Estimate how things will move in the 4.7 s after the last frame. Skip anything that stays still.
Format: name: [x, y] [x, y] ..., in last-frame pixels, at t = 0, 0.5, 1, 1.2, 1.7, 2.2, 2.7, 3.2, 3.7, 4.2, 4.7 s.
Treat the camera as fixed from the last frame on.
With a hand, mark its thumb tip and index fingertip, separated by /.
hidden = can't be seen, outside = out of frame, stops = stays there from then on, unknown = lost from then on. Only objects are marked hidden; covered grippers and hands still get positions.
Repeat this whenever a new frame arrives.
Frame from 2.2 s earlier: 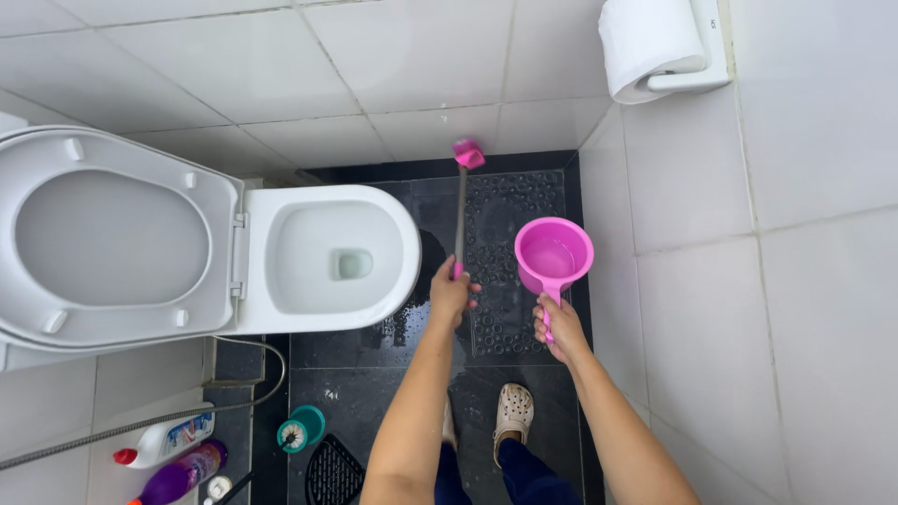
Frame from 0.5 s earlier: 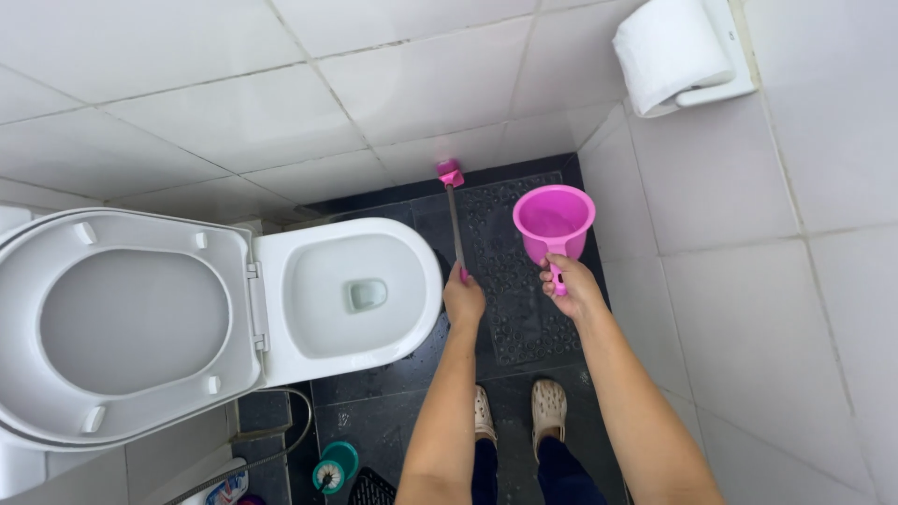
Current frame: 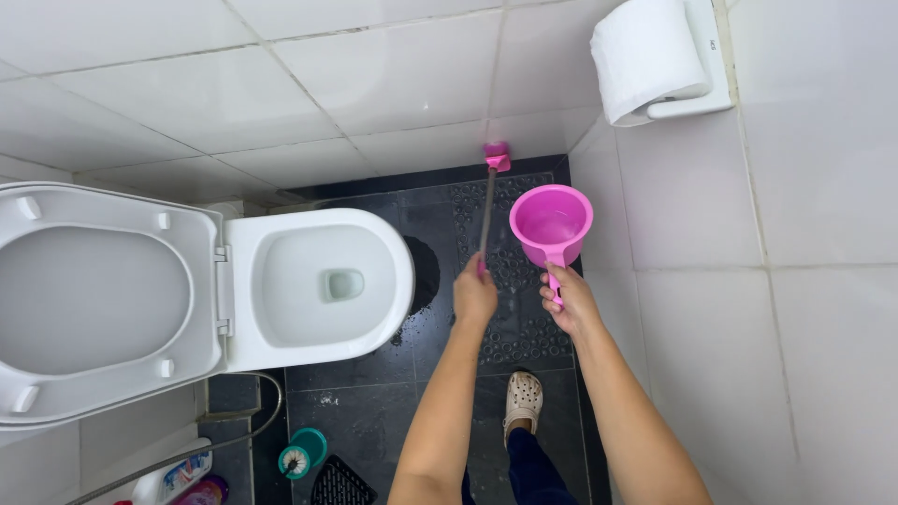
long-handled pink scrub brush: [487, 217] [457, 225] [442, 237] [455, 228] [449, 228] [480, 222] [441, 230] [485, 224] [485, 223] [489, 228] [508, 231]
pink plastic water dipper: [550, 226] [555, 222] [550, 228] [546, 229] [549, 218] [553, 162] [556, 223] [555, 211] [564, 214] [584, 243] [571, 245]
left hand: [485, 271]/[476, 252] [465, 263]/[455, 253] [460, 264]/[463, 265] [478, 256]/[472, 254] [451, 263]/[449, 250] [482, 274]/[475, 259] [453, 270]/[445, 260] [479, 256]/[470, 247] [488, 273]/[483, 259] [493, 272]/[492, 266] [500, 259]/[504, 258]
right hand: [549, 262]/[548, 265] [558, 256]/[557, 258] [550, 263]/[548, 263] [542, 263]/[541, 263] [523, 240]/[527, 233] [532, 203]/[536, 198] [546, 250]/[539, 252] [540, 252]/[539, 254] [554, 254]/[552, 255] [570, 275]/[566, 276] [556, 278]/[552, 278]

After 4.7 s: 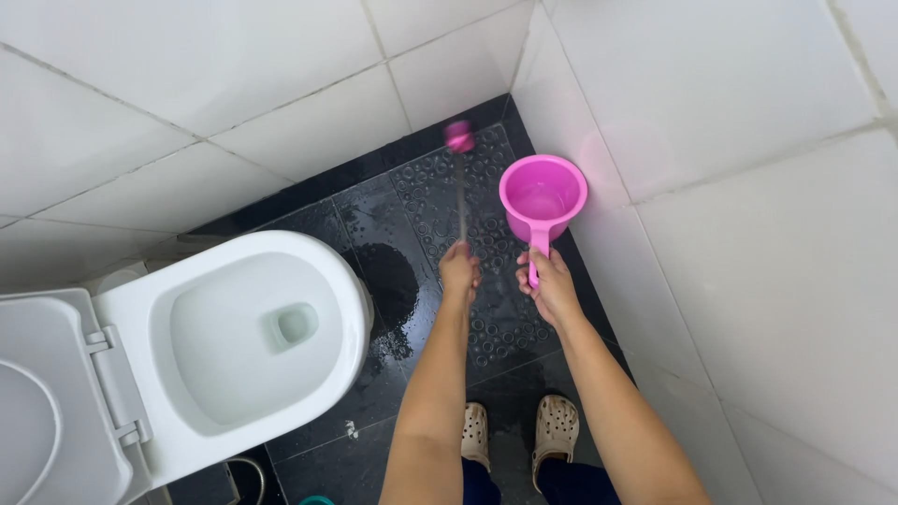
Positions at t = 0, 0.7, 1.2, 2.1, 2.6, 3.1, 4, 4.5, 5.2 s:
long-handled pink scrub brush: [462, 203] [500, 181] [449, 226] [501, 182] [526, 262] [548, 318] [572, 367] [585, 408] [588, 414]
pink plastic water dipper: [542, 198] [537, 208] [548, 233] [584, 269] [599, 312] [607, 333] [630, 476] [658, 446] outside
left hand: [461, 242]/[467, 239] [502, 226]/[507, 223] [462, 261]/[462, 258] [494, 215]/[488, 210] [509, 301]/[503, 299] [532, 376]/[519, 367] [561, 413]/[553, 409] [573, 460]/[564, 445] [581, 464]/[578, 454]
right hand: [534, 246]/[530, 248] [530, 256]/[529, 258] [546, 283]/[546, 285] [589, 328]/[583, 330] [608, 366]/[604, 365] [616, 385]/[610, 383] outside/[624, 500] [679, 470]/[673, 477] outside

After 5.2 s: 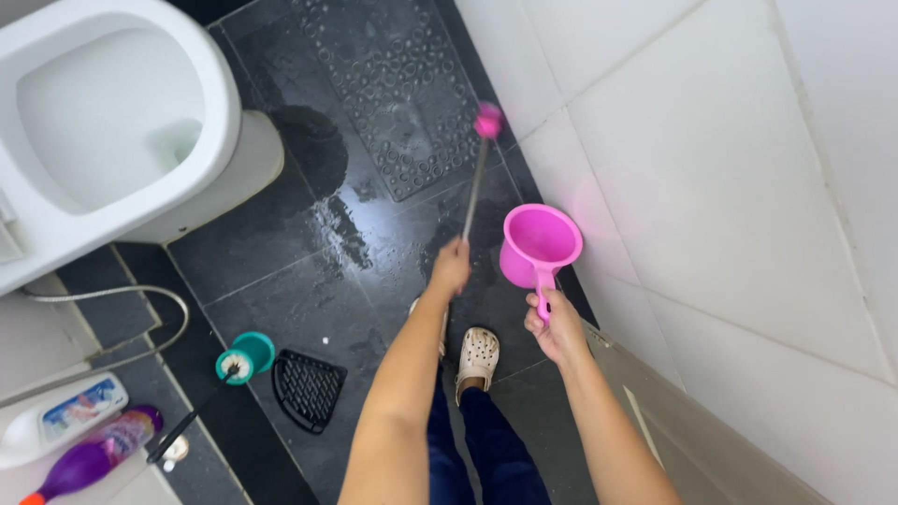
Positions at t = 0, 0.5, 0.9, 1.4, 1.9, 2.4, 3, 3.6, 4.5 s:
long-handled pink scrub brush: [473, 196] [469, 221] [460, 211] [487, 286] [509, 314] [536, 370] [554, 375] [545, 351] [527, 320]
pink plastic water dipper: [540, 247] [530, 275] [525, 275] [543, 295] [564, 325] [586, 371] [605, 409] [584, 431] [595, 415]
left hand: [466, 241]/[468, 240] [446, 249]/[446, 245] [443, 246]/[447, 241] [465, 309]/[468, 306] [486, 354]/[484, 343] [518, 397]/[518, 382] [542, 414]/[536, 396] [539, 399]/[531, 379] [519, 362]/[517, 343]
right hand: [545, 290]/[539, 294] [532, 310]/[527, 313] [527, 318]/[521, 321] [539, 340]/[534, 342] [559, 368]/[553, 372] [587, 411]/[575, 408] [611, 451]/[598, 443] [589, 461]/[585, 462] [602, 445]/[598, 450]

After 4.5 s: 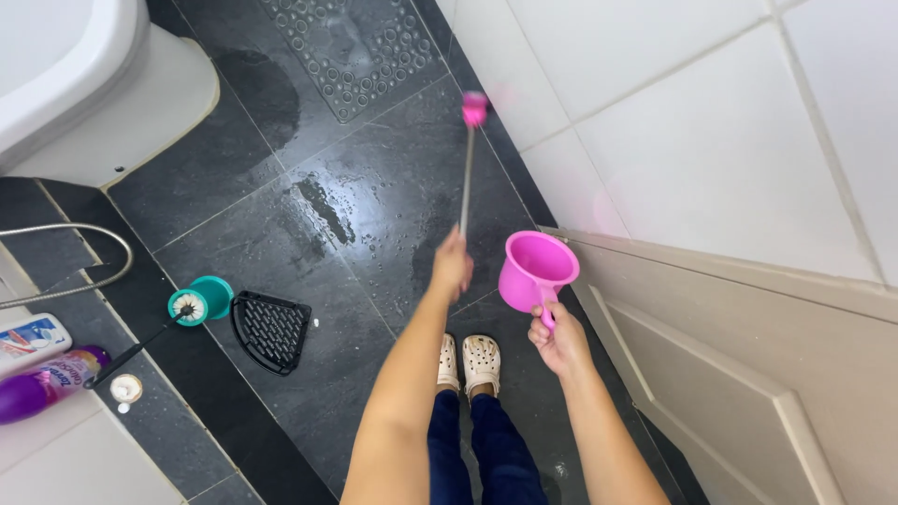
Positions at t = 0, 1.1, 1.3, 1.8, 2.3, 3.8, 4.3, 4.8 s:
long-handled pink scrub brush: [466, 192] [495, 246] [508, 250] [534, 319] [559, 366] [575, 391] [587, 388] [613, 461]
pink plastic water dipper: [537, 272] [539, 304] [551, 313] [588, 361] [611, 382] [617, 426] [657, 484] outside
left hand: [460, 236]/[459, 222] [484, 271]/[487, 264] [504, 281]/[501, 270] [528, 354]/[525, 340] [551, 390]/[546, 372] [572, 427]/[568, 404] [589, 431]/[578, 408] [611, 502]/[600, 476]
right hand: [547, 301]/[543, 307] [549, 343]/[542, 348] [562, 356]/[556, 363] [595, 398]/[589, 404] [613, 419]/[608, 425] [627, 469]/[621, 474] outside outside

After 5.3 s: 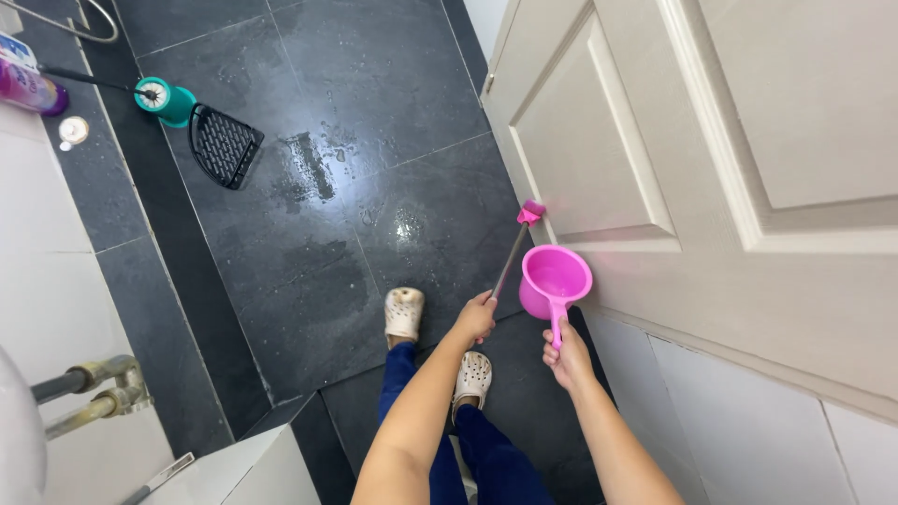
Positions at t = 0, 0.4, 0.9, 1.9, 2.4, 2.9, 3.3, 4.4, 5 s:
long-handled pink scrub brush: [508, 267] [498, 237] [496, 281] [531, 281] [514, 270] [493, 200] [537, 295] [577, 311] [555, 360]
pink plastic water dipper: [554, 283] [549, 310] [542, 294] [570, 322] [574, 303] [567, 306] [577, 373] [536, 417] [540, 468]
left hand: [493, 297]/[494, 288] [493, 285]/[490, 274] [480, 311]/[483, 310] [521, 311]/[525, 313] [487, 294]/[493, 294] [452, 202]/[454, 208] [497, 279]/[494, 282] [527, 269]/[518, 276] [512, 339]/[497, 339]
right hand: [563, 318]/[552, 325] [552, 341]/[544, 343] [545, 289]/[539, 283] [571, 351]/[562, 356] [584, 338]/[571, 341] [570, 353]/[550, 352] [572, 410]/[550, 413] [482, 429]/[472, 413] [487, 483]/[477, 469]

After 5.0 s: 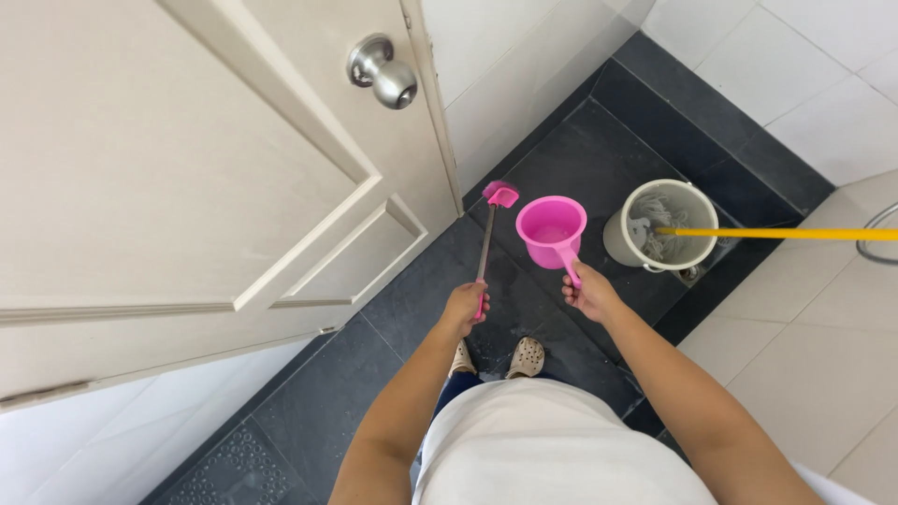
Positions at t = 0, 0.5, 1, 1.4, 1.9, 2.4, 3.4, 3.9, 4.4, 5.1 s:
long-handled pink scrub brush: [485, 250] [498, 231] [489, 214] [516, 193] [536, 171] [534, 171] [605, 103] [695, 64] [683, 73] [658, 30]
pink plastic water dipper: [551, 233] [545, 213] [529, 193] [544, 171] [583, 141] [552, 158] [631, 118] [741, 82] [768, 91] outside
left hand: [484, 281]/[489, 287] [506, 260]/[505, 261] [497, 239]/[499, 240] [524, 214]/[520, 217] [545, 192]/[540, 194] [541, 192]/[535, 194] [597, 136]/[599, 145] [672, 94]/[673, 87] [673, 103]/[666, 98] [652, 51]/[649, 52]
right hand: [574, 261]/[569, 269] [561, 237]/[558, 245] [544, 212]/[542, 219] [564, 188]/[560, 195] [596, 164]/[592, 171] [564, 179]/[561, 186] [631, 139]/[627, 142] [732, 111]/[728, 113] [741, 108]/[738, 121] [708, 25]/[715, 31]

